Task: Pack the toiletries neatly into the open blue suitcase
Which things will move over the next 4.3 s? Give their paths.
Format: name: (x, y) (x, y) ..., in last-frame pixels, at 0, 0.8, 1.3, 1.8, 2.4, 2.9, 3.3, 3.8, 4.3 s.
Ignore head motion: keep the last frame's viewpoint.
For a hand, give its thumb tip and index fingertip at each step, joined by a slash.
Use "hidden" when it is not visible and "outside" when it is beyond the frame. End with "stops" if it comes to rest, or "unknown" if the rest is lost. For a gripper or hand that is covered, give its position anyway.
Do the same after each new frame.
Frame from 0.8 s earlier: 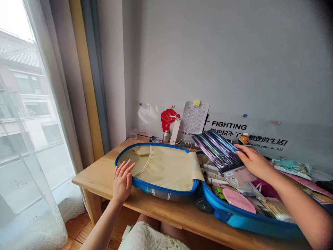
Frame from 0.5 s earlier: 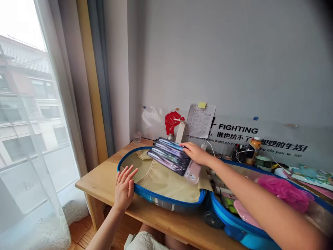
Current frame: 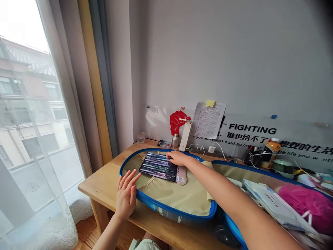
flat white packet: (273, 203) (273, 203) (273, 203) (273, 203) (270, 202) (217, 187) (174, 175) (145, 180) (147, 183)
left hand: (133, 185)/(140, 174) (134, 185)/(140, 174) (139, 188)/(141, 172) stops
right hand: (169, 160)/(167, 159) (163, 182)/(161, 164) (163, 183)/(161, 164) (230, 172)/(232, 168) (250, 197)/(258, 190) unknown

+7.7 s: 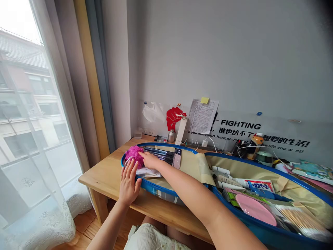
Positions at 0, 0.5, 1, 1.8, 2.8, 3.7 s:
toothpaste tube with blue and red print: (255, 185) (250, 184) (247, 184) (246, 157) (152, 164) (148, 168)
right hand: (142, 160)/(137, 151) (199, 155)/(192, 154) (245, 183)/(245, 180) (240, 152)/(236, 150) (151, 167)/(152, 162) (147, 171)/(150, 166)

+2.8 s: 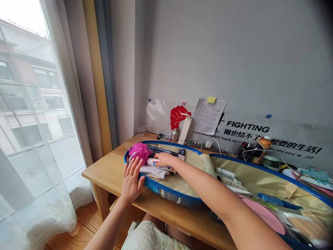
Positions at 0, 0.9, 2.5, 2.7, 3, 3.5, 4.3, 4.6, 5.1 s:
pink oval case: (264, 215) (264, 215) (264, 215) (264, 215) (264, 215) (263, 216) (257, 184) (203, 170) (176, 179)
right hand: (154, 165)/(155, 160) (150, 169)/(152, 164) (232, 165)/(222, 165) (263, 183)/(254, 181) (268, 202)/(256, 198) (265, 213)/(252, 203) (265, 178)/(259, 180) (208, 165)/(204, 162) (176, 183)/(170, 178)

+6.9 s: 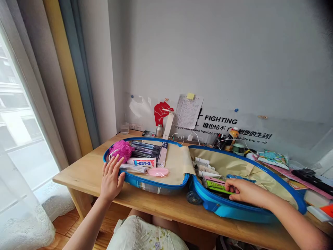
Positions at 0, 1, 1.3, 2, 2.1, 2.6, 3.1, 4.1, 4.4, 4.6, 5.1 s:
slim green and pink packet: (220, 187) (226, 178) (212, 162) (163, 150) (162, 150) (160, 155) stops
slim green and pink packet: (216, 182) (216, 182) (216, 182) hidden hidden hidden hidden (215, 184) (216, 183) (213, 177) (200, 149)
right hand: (230, 197)/(228, 193) (223, 173)/(225, 178) (212, 162)/(217, 165) (161, 144)/(162, 146) (159, 147)/(160, 149) (159, 151)/(161, 151) (164, 152)/(160, 156) (223, 189)/(219, 184) (223, 187)/(221, 184) (220, 181)/(220, 180) (197, 145)/(196, 144)

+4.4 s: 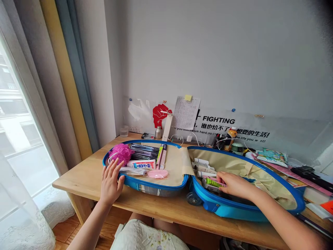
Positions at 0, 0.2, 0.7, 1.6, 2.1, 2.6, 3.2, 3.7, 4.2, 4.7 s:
slim green and pink packet: (215, 183) (212, 177) (197, 149) (162, 157) stops
slim green and pink packet: hidden hidden (221, 181) (221, 181) (221, 181) (221, 181) (215, 179) (216, 181) (223, 178) (170, 151)
right hand: (222, 187)/(221, 184) (219, 181)/(219, 180) (196, 145)/(195, 145) (161, 155)/(164, 156) (163, 152)/(166, 153) (201, 150)/(198, 152) (220, 181)/(218, 180) (219, 184)/(219, 182) (214, 176)/(220, 175) (168, 145)/(170, 148)

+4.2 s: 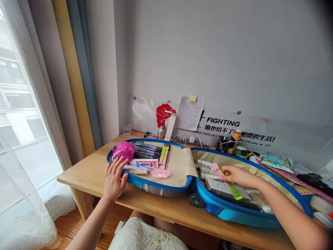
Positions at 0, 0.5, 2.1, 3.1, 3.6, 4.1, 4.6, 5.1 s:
slim green and pink packet: (227, 181) (172, 151) (168, 156) stops
small white tube: (208, 171) (208, 171) (208, 171) (208, 171) (211, 171) (209, 160) (142, 162) (139, 164)
right hand: (217, 178)/(224, 177) (172, 145)/(173, 148) unknown

